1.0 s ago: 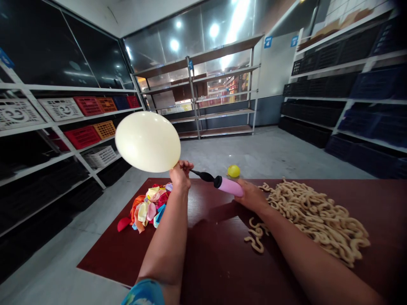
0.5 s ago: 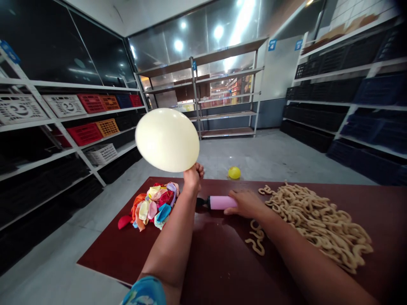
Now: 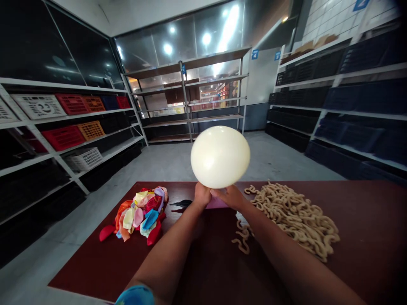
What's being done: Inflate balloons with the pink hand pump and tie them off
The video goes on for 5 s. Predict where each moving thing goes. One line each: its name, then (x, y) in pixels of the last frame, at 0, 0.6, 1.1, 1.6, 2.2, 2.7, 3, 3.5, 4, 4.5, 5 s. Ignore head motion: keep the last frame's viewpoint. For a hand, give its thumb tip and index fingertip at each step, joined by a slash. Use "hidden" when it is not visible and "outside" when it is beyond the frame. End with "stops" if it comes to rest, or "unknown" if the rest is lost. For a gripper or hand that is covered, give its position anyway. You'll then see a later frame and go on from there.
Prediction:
pale yellow balloon: (220, 158) (213, 158) (218, 161) (233, 159) (244, 159) (247, 160) (225, 153) (230, 159) (225, 160) (217, 161) (219, 163)
short piece of beige string: hidden hidden hidden hidden hidden hidden hidden hidden hidden (236, 192) (215, 186)
left hand: (212, 183)/(213, 186) (209, 187)/(209, 187) (222, 194)/(224, 197) (224, 190)/(223, 199) (227, 189)/(226, 195) (222, 183)/(220, 190) (219, 183)/(217, 186) (217, 182)/(216, 184) (215, 180)/(215, 185) stops
right hand: (212, 191)/(212, 179) (211, 196)/(212, 188) (216, 193)/(213, 184) (218, 187)/(220, 177) (223, 183)/(221, 183) (223, 184)/(223, 183) (217, 184)/(216, 181) (265, 193)/(259, 194) (265, 195)/(263, 197) (245, 180)/(245, 178) (222, 187)/(214, 182)

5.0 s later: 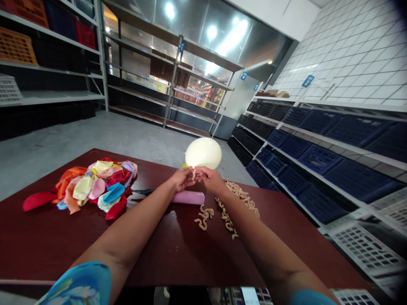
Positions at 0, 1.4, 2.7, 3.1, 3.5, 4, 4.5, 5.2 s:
left hand: (194, 168)/(196, 171) (192, 171)/(192, 172) (190, 172)/(189, 172) (188, 168)/(187, 174) (189, 170)/(190, 175) (189, 170)/(191, 176) stops
right hand: (200, 175)/(194, 169) (197, 154)/(193, 158) (192, 174)/(194, 175) (191, 174)/(191, 175) (194, 174)/(190, 173) (193, 173)/(192, 173) stops

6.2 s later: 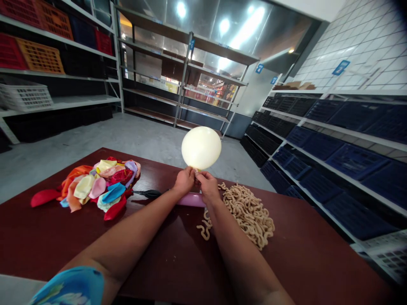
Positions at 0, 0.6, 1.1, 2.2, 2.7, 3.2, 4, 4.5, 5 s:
pale yellow balloon: (201, 147) (211, 147) (219, 153) (167, 158) hidden hidden hidden hidden hidden
pink hand pump: (188, 199) (188, 199) (188, 199) (188, 199) (188, 199) (188, 199) (188, 199) (183, 201) (225, 194)
short piece of beige string: (195, 173) (200, 178) (204, 191) hidden hidden hidden hidden hidden hidden
red balloon: (115, 210) (115, 210) (115, 210) (115, 210) (114, 210) (176, 162) (199, 169) (179, 161) (169, 154)
left hand: (194, 170)/(195, 174) (203, 172)/(201, 177) (208, 182)/(201, 188) (195, 175)/(191, 170) (196, 175)/(195, 172) unknown
right hand: (196, 172)/(198, 175) (201, 173)/(202, 173) (207, 172)/(207, 171) (187, 173)/(189, 168) (118, 206)/(114, 197) (172, 166)/(175, 167) (203, 171)/(202, 174) (187, 206)/(190, 197) (232, 212)/(234, 195)

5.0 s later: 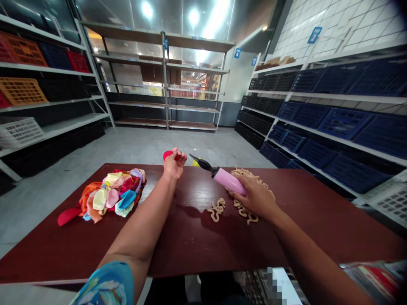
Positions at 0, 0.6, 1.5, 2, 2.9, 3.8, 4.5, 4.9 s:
pink hand pump: (224, 178) (222, 183) (208, 175) (203, 177) (199, 171) stops
red balloon: (168, 155) (178, 160) (175, 162) (162, 156) (129, 140) (137, 141) (141, 144) (110, 139)
left hand: (178, 152)/(176, 149) (186, 157)/(185, 155) (185, 157)/(184, 160) (174, 151)/(177, 162) (149, 136)/(153, 152) (162, 136)/(162, 154) (165, 140)/(167, 155) (142, 132)/(145, 149)
right hand: (233, 191)/(232, 177) (233, 196)/(231, 182) (217, 189)/(218, 178) (211, 190)/(213, 180) (208, 180)/(208, 174) stops

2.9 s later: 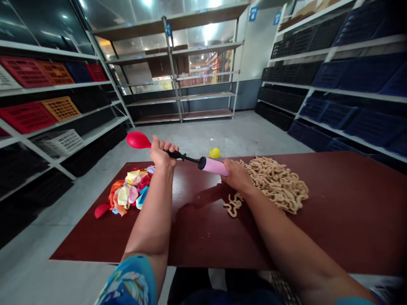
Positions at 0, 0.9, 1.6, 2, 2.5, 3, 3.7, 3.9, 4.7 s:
red balloon: (138, 141) (146, 141) (150, 143) (120, 142) (150, 144) (114, 144) (127, 138) (122, 142) (109, 141)
left hand: (154, 134)/(161, 150) (165, 133)/(169, 152) (170, 136)/(175, 152) (146, 131)/(152, 149) (171, 137)/(175, 153) (144, 131)/(151, 148) (157, 133)/(163, 150) (149, 133)/(156, 150) (146, 130)/(153, 148)

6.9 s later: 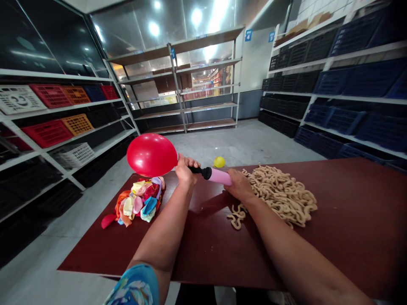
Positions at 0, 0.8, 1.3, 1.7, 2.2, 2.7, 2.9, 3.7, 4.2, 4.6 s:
red balloon: (152, 155) (143, 148) (117, 152) (144, 150) (111, 151) (150, 154) (143, 148) (144, 158) (123, 158) (146, 158)
left hand: (181, 152)/(186, 166) (175, 148)/(180, 162) (159, 144)/(166, 159) (176, 149)/(182, 163) (155, 144)/(162, 159) (181, 150)/(186, 164) (176, 149)/(181, 163) (179, 152)/(184, 165) (158, 148)/(167, 162) (178, 152)/(183, 165)

